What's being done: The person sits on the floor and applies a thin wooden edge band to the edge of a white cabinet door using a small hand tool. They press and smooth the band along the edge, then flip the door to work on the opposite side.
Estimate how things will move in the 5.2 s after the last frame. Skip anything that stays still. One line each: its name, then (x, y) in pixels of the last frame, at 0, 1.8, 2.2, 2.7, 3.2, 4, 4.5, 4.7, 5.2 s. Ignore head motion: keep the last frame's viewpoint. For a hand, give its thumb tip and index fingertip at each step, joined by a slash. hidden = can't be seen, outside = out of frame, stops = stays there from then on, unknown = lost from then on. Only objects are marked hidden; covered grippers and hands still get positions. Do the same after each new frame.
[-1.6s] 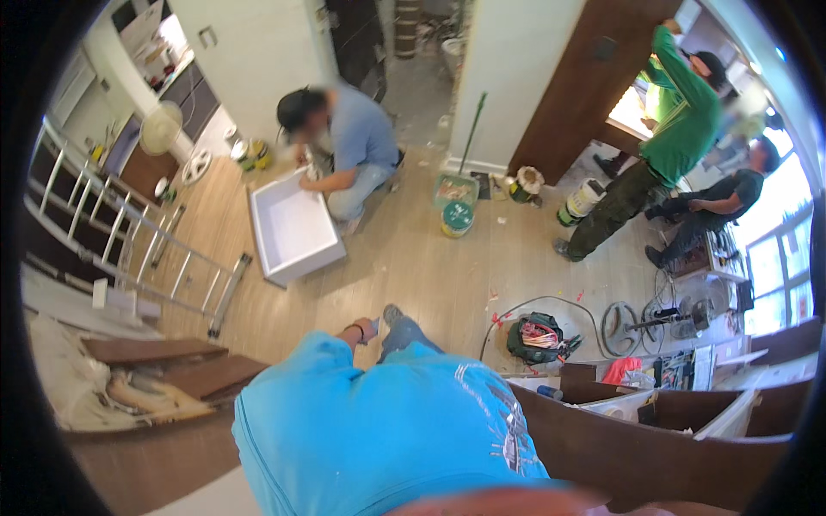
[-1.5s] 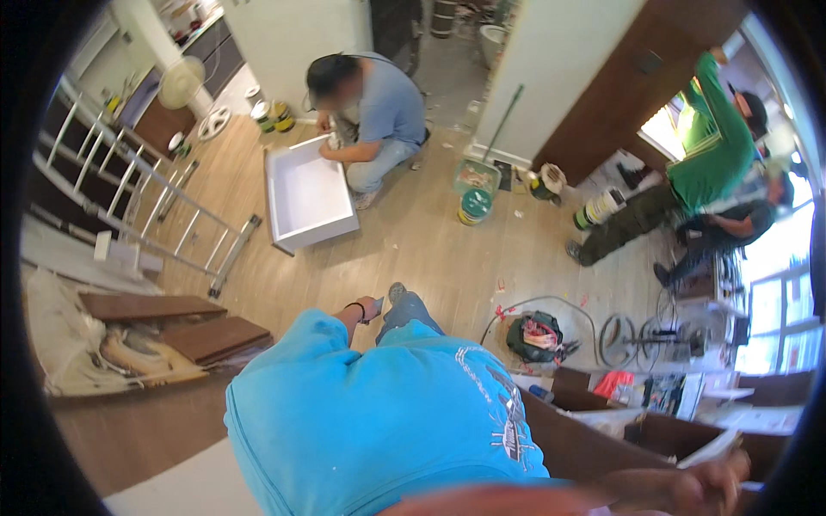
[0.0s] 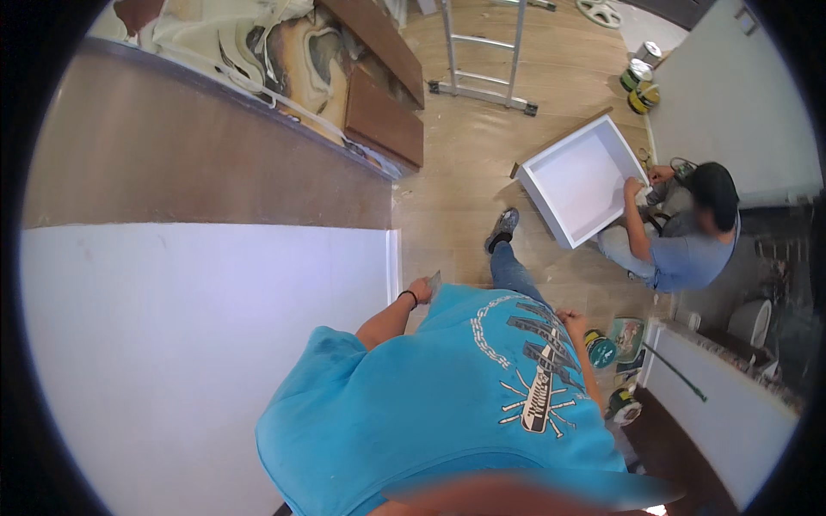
brown and white cabinet door: (385, 119) (379, 110) (389, 105) (403, 102) (405, 106) (413, 109) stops
folded gray sandpaper: (434, 281) hidden hidden hidden hidden hidden (568, 125) (569, 129) (571, 139)
left hand: (432, 285)/(432, 283) (379, 116)/(364, 105) (380, 116)/(368, 106) (391, 108)/(386, 101) (402, 86)/(395, 74) (416, 106)/(409, 91) (425, 112)/(415, 102) (424, 113)/(415, 109) (410, 121)/(405, 119)
right hand: (559, 314)/(558, 310) (557, 174)/(563, 184) (549, 141)/(554, 152) (571, 166)/(573, 172) (565, 140)/(571, 149) (571, 134)/(575, 143) (557, 106)/(565, 116) (558, 111)/(565, 121) (559, 124)/(565, 133)

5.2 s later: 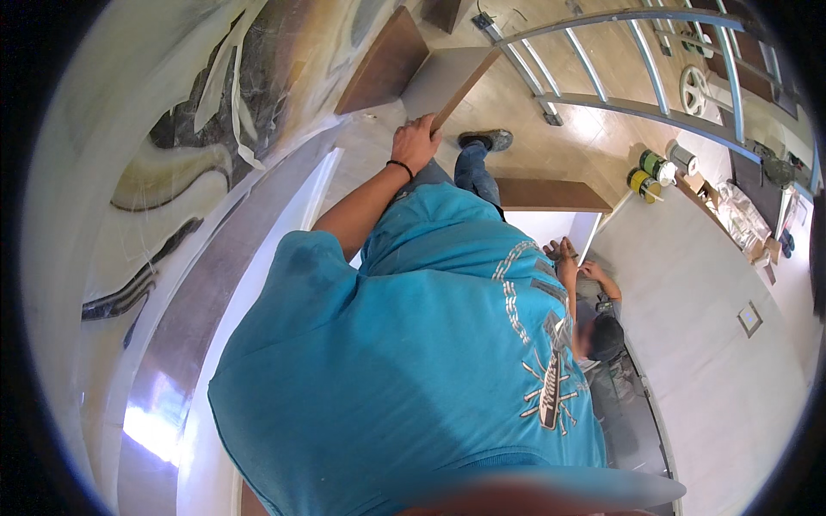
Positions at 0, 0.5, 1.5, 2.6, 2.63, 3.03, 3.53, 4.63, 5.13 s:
brown and white cabinet door: (448, 83) (440, 73) (412, 65) (405, 67) (407, 66) (408, 64) (406, 64) (416, 62) (425, 59)
folded gray sandpaper: (556, 255) (546, 257) (505, 267) (485, 266) (486, 265) (492, 263) (492, 262) (514, 266) (516, 268)
left hand: (436, 132)/(431, 116) (418, 118)/(410, 104) (365, 103)/(365, 76) (353, 89)/(350, 72) (353, 88)/(351, 71) (358, 86)/(351, 71) (357, 86)/(353, 74) (386, 80)/(372, 72) (410, 63)/(402, 43)
right hand: (561, 241)/(558, 237) (555, 241)/(552, 236) (518, 253)/(514, 250) (505, 256)/(502, 254) (505, 256)/(502, 254) (511, 253)/(509, 250) (512, 252)/(509, 249) (524, 255)/(521, 251) (524, 258)/(522, 255)

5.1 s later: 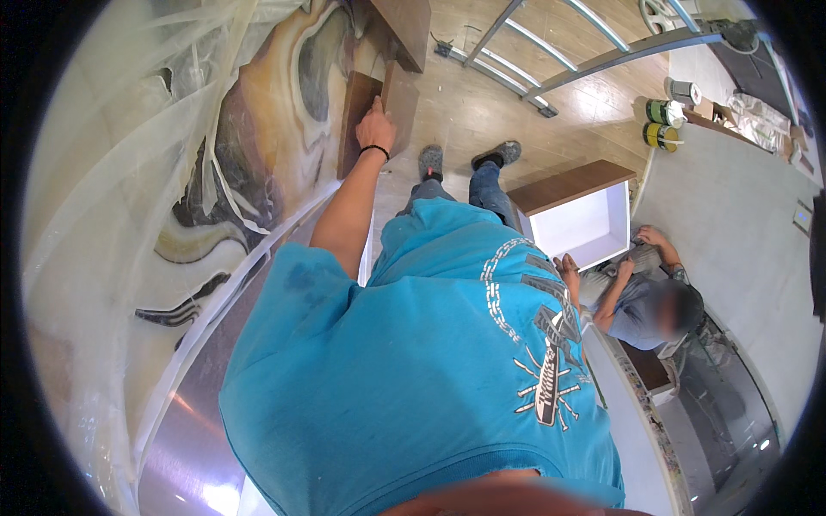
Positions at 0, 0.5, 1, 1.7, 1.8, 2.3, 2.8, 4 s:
brown and white cabinet door: (400, 106) (406, 96) (413, 109) (432, 120) (447, 120) (595, 126) (673, 124) (696, 61)
folded gray sandpaper: (561, 267) (566, 269) (554, 274) (518, 286) (513, 282) (526, 268) (581, 252) (712, 167)
left hand: (389, 114)/(375, 100) (408, 117)/(391, 101) (415, 112)/(406, 103) (421, 116)/(410, 104) (437, 112)/(426, 99) (591, 109)/(582, 92) (677, 111)/(670, 94) (696, 52)/(687, 43)
right hand: (565, 255)/(564, 253) (570, 256)/(569, 254) (564, 257)/(563, 255) (530, 272)/(528, 271) (526, 268)/(524, 267) (544, 256)/(537, 253) (595, 248)/(590, 241) (715, 161)/(709, 160)

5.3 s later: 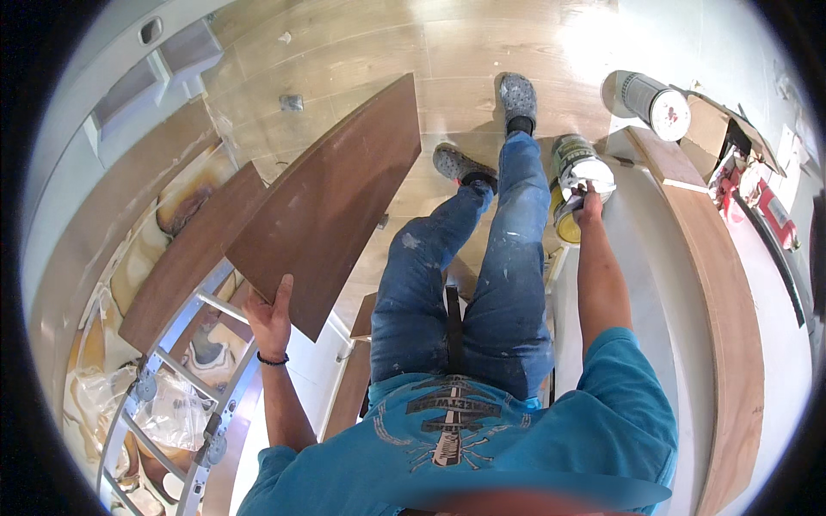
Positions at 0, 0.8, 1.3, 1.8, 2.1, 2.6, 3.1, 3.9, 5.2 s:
brown and white cabinet door: (333, 200) (344, 207) (333, 222) (331, 255) (330, 272) (348, 235) (353, 216) (375, 243) (378, 261)
folded gray sandpaper: (580, 196) (605, 177) (455, 69) (290, 244) (281, 264) (259, 212) (266, 161) (354, 191) (375, 185)
left hand: (286, 279)/(278, 270) (310, 283)/(319, 246) (351, 276)/(351, 252) (375, 290)/(371, 275) (360, 299)/(328, 296) (402, 286)/(377, 303) (348, 269)/(337, 271) (363, 292)/(350, 294) (369, 257)/(349, 270)
right hand: (590, 178)/(581, 181) (601, 179)/(605, 169) (438, 74)/(438, 65) (315, 260)/(294, 265) (307, 273)/(289, 273) (269, 238)/(253, 229) (271, 190)/(248, 179) (351, 223)/(333, 203) (376, 221)/(351, 206)

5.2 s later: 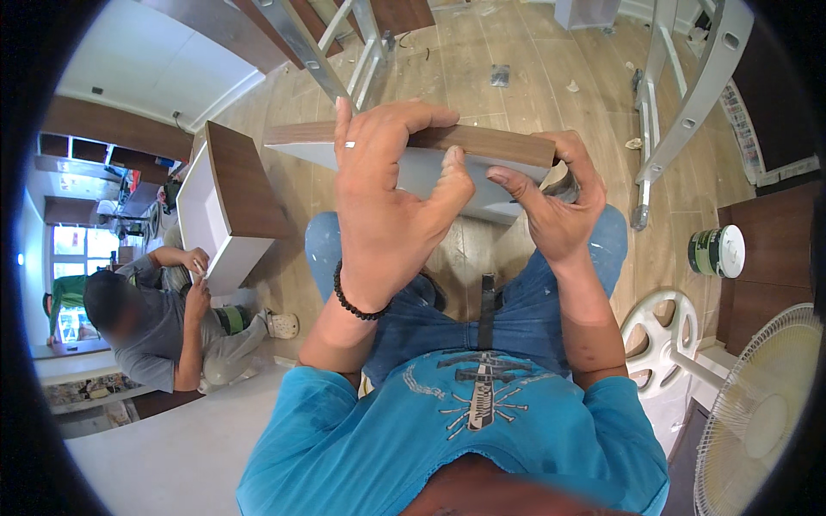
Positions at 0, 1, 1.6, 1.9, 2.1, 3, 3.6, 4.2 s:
brown and white cabinet door: (432, 172) (430, 178) (430, 175) (430, 172) (450, 162) (469, 156) stops
folded gray sandpaper: (561, 187) (561, 195) (562, 193) (564, 185) (572, 159) (591, 143) (601, 138) (598, 144)
left hand: (456, 160)/(447, 124) (458, 170)/(452, 136) (459, 164)/(455, 136) (457, 152)/(453, 125) (464, 128)/(462, 99) (470, 96)/(474, 66) stops
right hand: (490, 175)/(526, 145) (488, 184)/(527, 154) (490, 184)/(529, 154) (494, 173)/(531, 144) (505, 150)/(536, 122) (547, 125)/(560, 104) (562, 109)/(572, 89) (568, 108)/(572, 90)

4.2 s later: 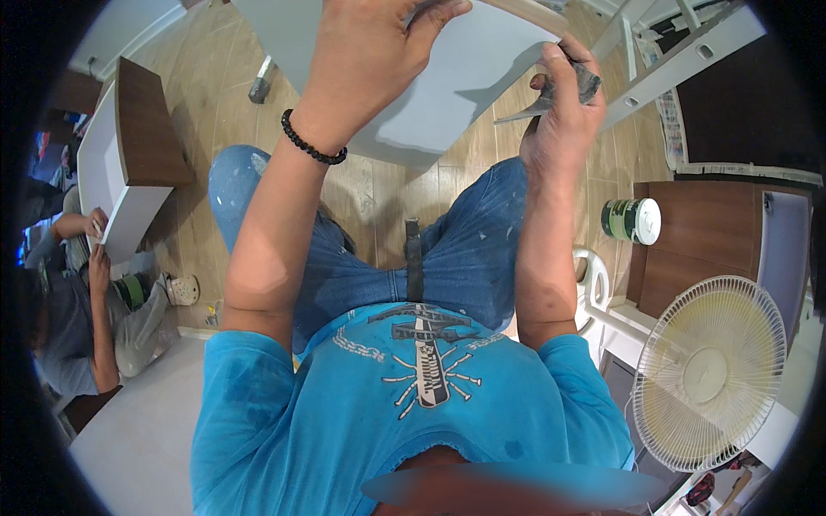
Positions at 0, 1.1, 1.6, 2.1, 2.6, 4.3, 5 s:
brown and white cabinet door: (432, 71) (435, 74) (435, 75) (420, 68) (440, 69) (449, 77) (447, 72)
folded gray sandpaper: (570, 89) (568, 89) (565, 90) (540, 92) stops
left hand: (458, 4)/outside (458, 5)/outside (457, 7)/outside (513, 49)/(538, 3) (537, 50)/(548, 18) (521, 57)/(537, 22) (516, 57)/(538, 13)
right hand: (551, 47)/(551, 35) (549, 48)/(550, 34) (547, 51)/(546, 37) (534, 58)/(523, 36) (527, 56)/(517, 36) stops

